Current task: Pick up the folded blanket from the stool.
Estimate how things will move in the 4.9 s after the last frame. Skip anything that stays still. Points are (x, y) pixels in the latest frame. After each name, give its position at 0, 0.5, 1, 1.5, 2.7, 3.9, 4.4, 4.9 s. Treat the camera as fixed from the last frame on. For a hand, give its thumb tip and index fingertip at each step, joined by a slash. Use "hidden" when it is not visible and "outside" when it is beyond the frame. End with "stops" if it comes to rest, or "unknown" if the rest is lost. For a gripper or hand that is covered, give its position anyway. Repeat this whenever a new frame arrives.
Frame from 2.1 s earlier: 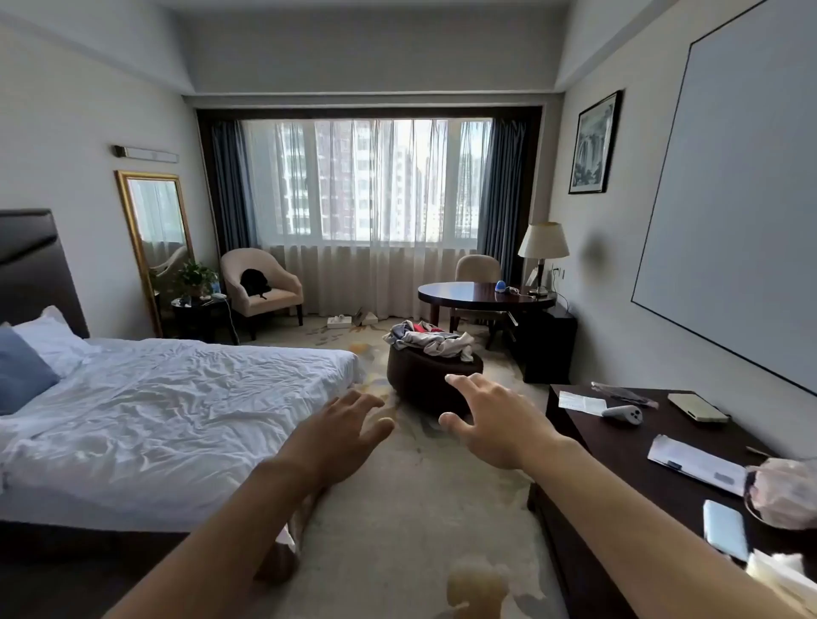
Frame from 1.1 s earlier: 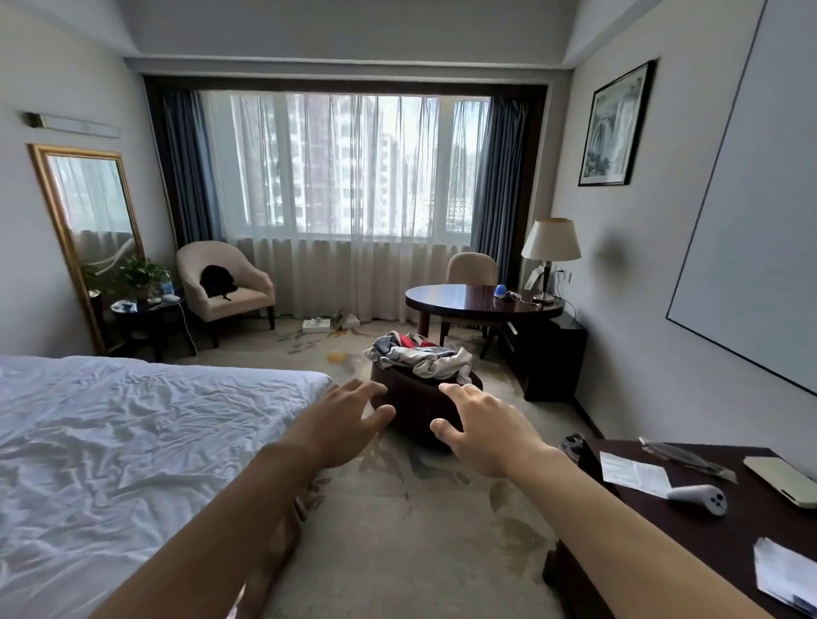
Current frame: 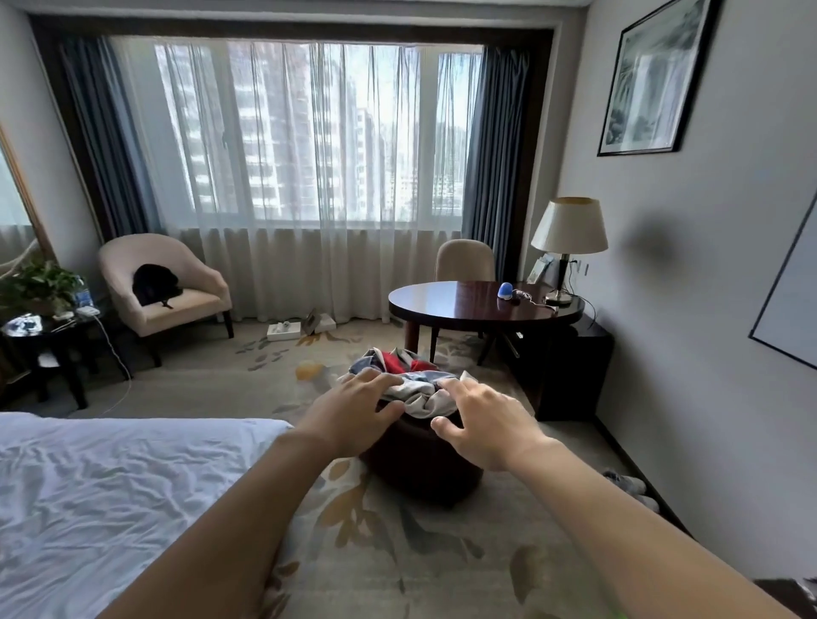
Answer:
red, blue and gray blanket: (421, 393) (421, 393) (421, 393) (421, 393) (421, 393) (415, 388) (427, 397) (414, 374)
left hand: (403, 392)/(403, 370) (402, 322)/(399, 305) (391, 292)/(390, 281) (392, 277)/(391, 270) (412, 347)/(414, 344) (393, 375)/(401, 371) (403, 387)/(409, 386) (398, 362)/(410, 353)
right hand: (433, 410)/(438, 375) (423, 336)/(428, 314) (406, 305)/(412, 291) (407, 287)/(413, 278) (427, 353)/(431, 347) (425, 381)/(421, 381) (442, 394)/(434, 378) (424, 369)/(421, 367)

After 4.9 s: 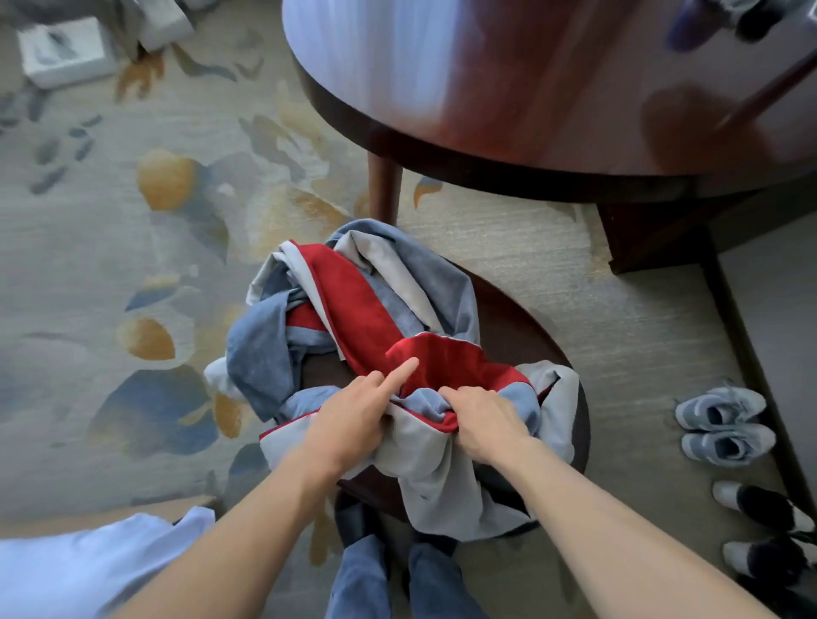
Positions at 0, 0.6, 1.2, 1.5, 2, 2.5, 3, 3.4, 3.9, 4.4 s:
red, blue and gray blanket: (428, 421) (199, 462) outside outside hidden outside outside outside outside outside
left hand: (374, 415)/(409, 365) (71, 517)/(96, 486) unknown
right hand: (461, 417)/(449, 408) (204, 434)/(184, 430) outside unknown

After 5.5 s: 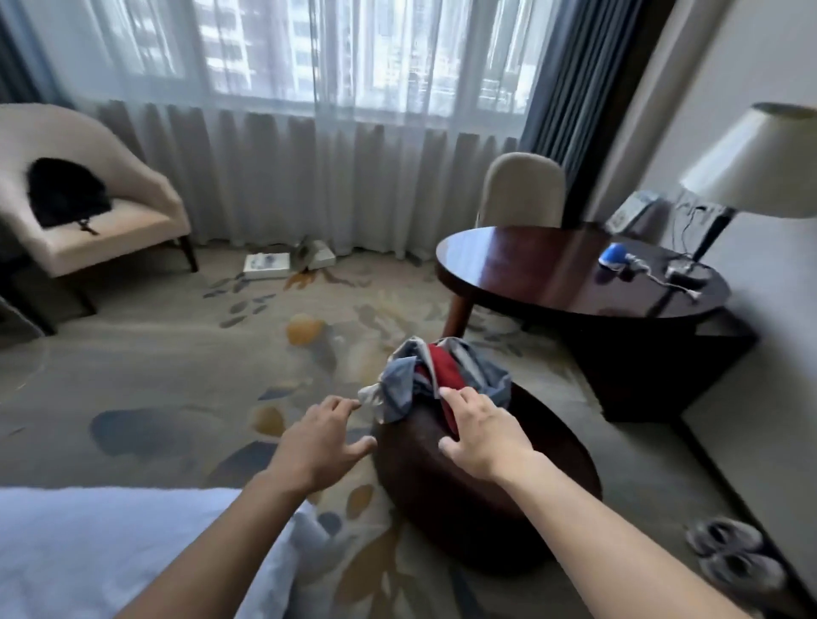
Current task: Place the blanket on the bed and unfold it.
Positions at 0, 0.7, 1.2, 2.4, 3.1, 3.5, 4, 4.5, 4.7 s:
red, blue and gray blanket: (434, 370) (434, 370) (434, 370) (436, 379) (422, 363) (380, 358) outside hidden hidden
left hand: (379, 437)/(363, 398) (452, 350)/(449, 332) (439, 350)/(439, 333) (411, 383)/(427, 368) (404, 356)/(411, 351) (356, 358)/(360, 344) outside unknown
right hand: (445, 433)/(450, 382) (487, 353)/(492, 334) (467, 350)/(470, 335) (440, 380)/(452, 361) (430, 360)/(418, 348) (383, 344)/(362, 338) (202, 618)/outside unknown

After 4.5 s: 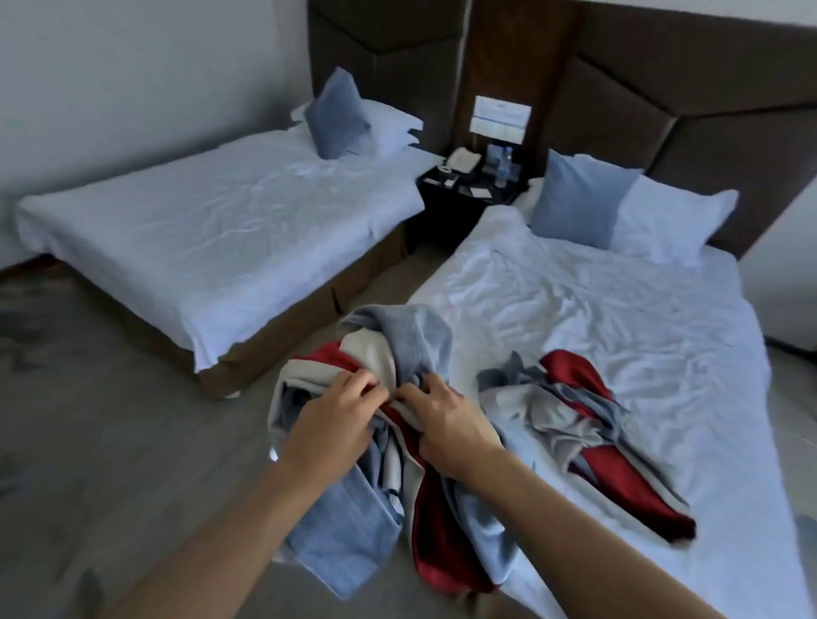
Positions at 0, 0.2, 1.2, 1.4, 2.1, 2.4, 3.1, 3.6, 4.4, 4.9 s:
red, blue and gray blanket: (398, 440) (307, 379) (86, 186) (78, 173) (88, 142) (107, 141) (167, 195) (166, 206) (158, 198) (164, 199)
left hand: (363, 429)/(380, 407) (278, 375)/(289, 353) (66, 186)/(73, 172) (59, 172)/(68, 159) (73, 127)/(84, 122) (96, 127)/(108, 125) (158, 183)/(167, 183) (159, 194)/(173, 192) (148, 183)/(155, 185) (166, 191)/(176, 191)
right hand: (405, 413)/(398, 390) (306, 352)/(303, 337) (89, 175)/(83, 165) (81, 161)/(77, 152) (92, 129)/(95, 124) (111, 133)/(117, 127) (171, 191)/(179, 186) (175, 202)/(184, 198) (163, 186)/(168, 186) (176, 183)/(176, 183)

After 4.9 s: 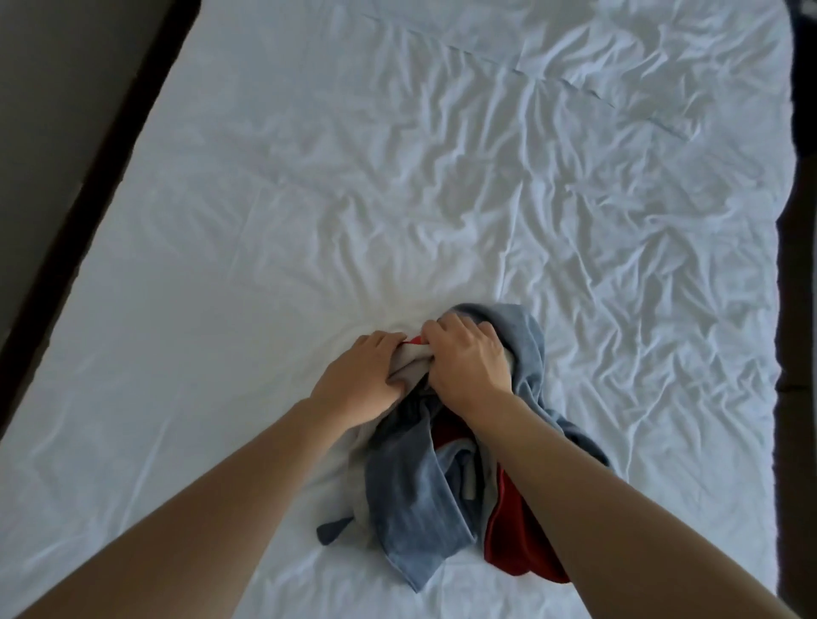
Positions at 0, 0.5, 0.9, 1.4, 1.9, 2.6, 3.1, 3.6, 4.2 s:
red, blue and gray blanket: (460, 434) (441, 434) (446, 439) (453, 440) (475, 457) (464, 443) (478, 438) (501, 457) (563, 456)
left hand: (408, 375)/(409, 343) (381, 333)/(377, 321) (360, 351)/(353, 355) (406, 359)/(388, 365) (428, 381)/(425, 384) (493, 409)/(507, 392) (555, 487)/(553, 463) (621, 516)/(620, 493) (726, 504)/(725, 503)
right hand: (448, 353)/(439, 348) (429, 337)/(424, 329) (419, 346)/(414, 315) (449, 332)/(440, 323) (520, 355)/(506, 345) (549, 448)/(557, 427) (675, 477)/(674, 485) (688, 500)/(685, 508) (788, 513)/(783, 527)

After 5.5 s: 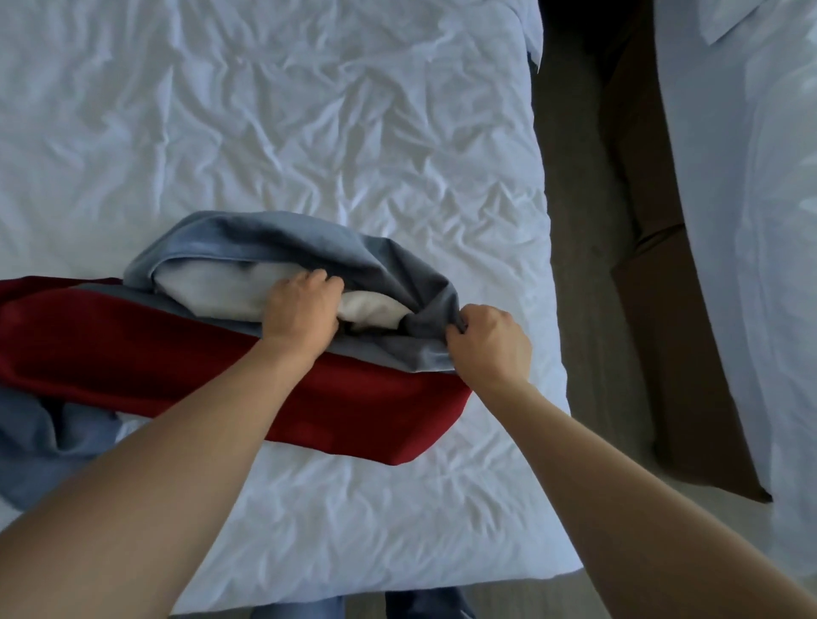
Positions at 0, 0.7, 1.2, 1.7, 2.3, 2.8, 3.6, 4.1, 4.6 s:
red, blue and gray blanket: (236, 345) (231, 345) (249, 343) (260, 341) (253, 343) (265, 340) (333, 343) (404, 347) (451, 354)
left hand: (322, 309)/(328, 296) (282, 303)/(289, 298) (317, 267)/(325, 252) (283, 271)/(287, 268) (314, 267)/(318, 259) (350, 236)/(358, 230) (514, 275)/(488, 259) (565, 300)/(567, 275) (596, 336)/(601, 321)
right hand: (458, 326)/(467, 339) (472, 289)/(465, 283) (385, 278)/(387, 252) (358, 277)/(370, 236) (361, 285)/(370, 249) (398, 276)/(392, 231) (571, 271)/(588, 267) (603, 321)/(620, 323) (616, 383)/(627, 343)

